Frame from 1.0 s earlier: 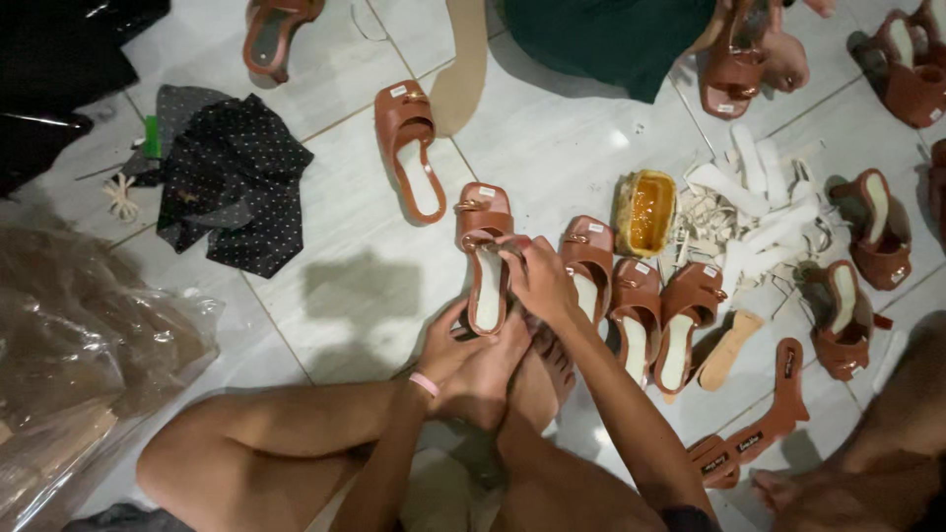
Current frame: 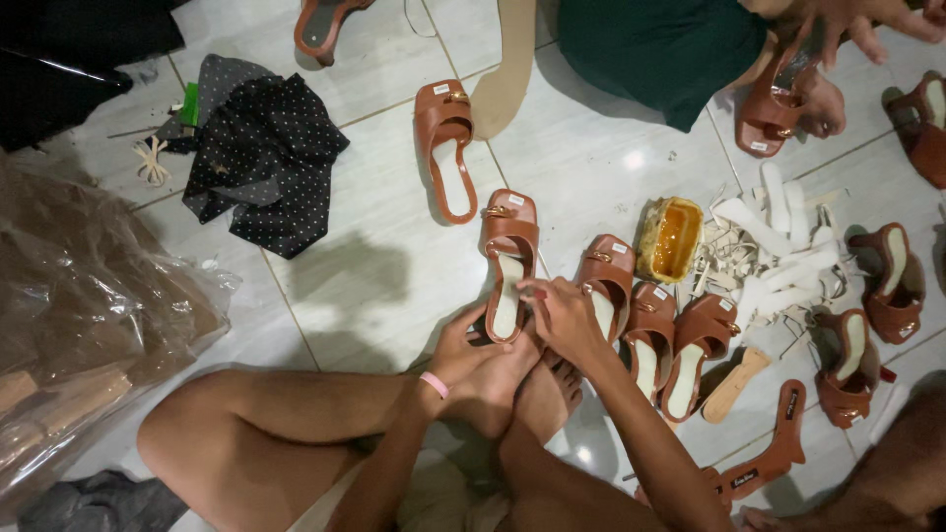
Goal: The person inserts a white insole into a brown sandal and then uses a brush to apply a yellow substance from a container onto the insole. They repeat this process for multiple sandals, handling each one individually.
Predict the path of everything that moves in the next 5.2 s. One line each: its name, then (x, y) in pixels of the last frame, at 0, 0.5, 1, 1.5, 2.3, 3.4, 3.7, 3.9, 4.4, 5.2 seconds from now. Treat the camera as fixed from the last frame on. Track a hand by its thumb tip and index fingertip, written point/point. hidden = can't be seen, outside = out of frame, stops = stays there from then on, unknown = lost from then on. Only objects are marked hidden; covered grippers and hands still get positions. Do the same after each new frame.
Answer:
brown sandal with white insole: (508, 265) (509, 265) (510, 264) (508, 264) (510, 265) (511, 252) (535, 224) (534, 224) (546, 248) (554, 263)
glue brush with red-tipped handle: (529, 293) (528, 303) (527, 286) (515, 269) (523, 343) (633, 348) (635, 346) (622, 346) (612, 345) (627, 344)
left hand: (509, 348)/(495, 297) (509, 349)/(497, 301) (510, 349)/(497, 302) (510, 351)/(497, 302) (510, 349)/(501, 303) (516, 334)/(504, 288) (541, 308)/(531, 260) (538, 303)/(528, 252) (549, 305)/(535, 296) (432, 233)/(387, 211)
right hand: (532, 295)/(523, 280) (533, 299)/(523, 286) (530, 287)/(524, 269) (519, 271)/(509, 251) (526, 340)/(510, 324) (634, 348)/(637, 330) (646, 350)/(670, 324) (630, 347)/(651, 321) (616, 348)/(637, 323) (633, 351)/(637, 332)

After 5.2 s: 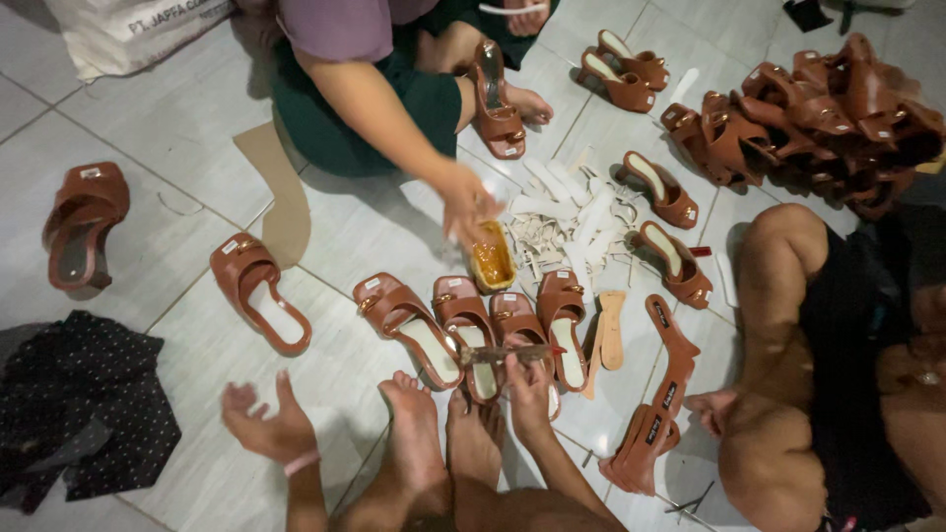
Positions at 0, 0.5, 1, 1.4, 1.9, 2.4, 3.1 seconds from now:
brown sandal with white insole: (260, 293) (261, 290) (328, 362) (341, 376) stops
glue brush with red-tipped handle: (507, 353) (542, 262) (503, 241) (553, 224) (608, 233) (573, 265) (563, 287)
left hand: (286, 370)/(232, 377) (316, 318)/(230, 314) (377, 407)/(326, 388) (391, 431)/(342, 405) (437, 405)/(407, 368) (551, 450)/(542, 375) (476, 457)/(460, 380)
right hand: (512, 356)/(509, 338) (532, 262)/(537, 253) (495, 243)/(503, 239) (541, 222)/(544, 218) (611, 238)/(602, 255) (579, 265)/(562, 253) (566, 289)/(552, 279)

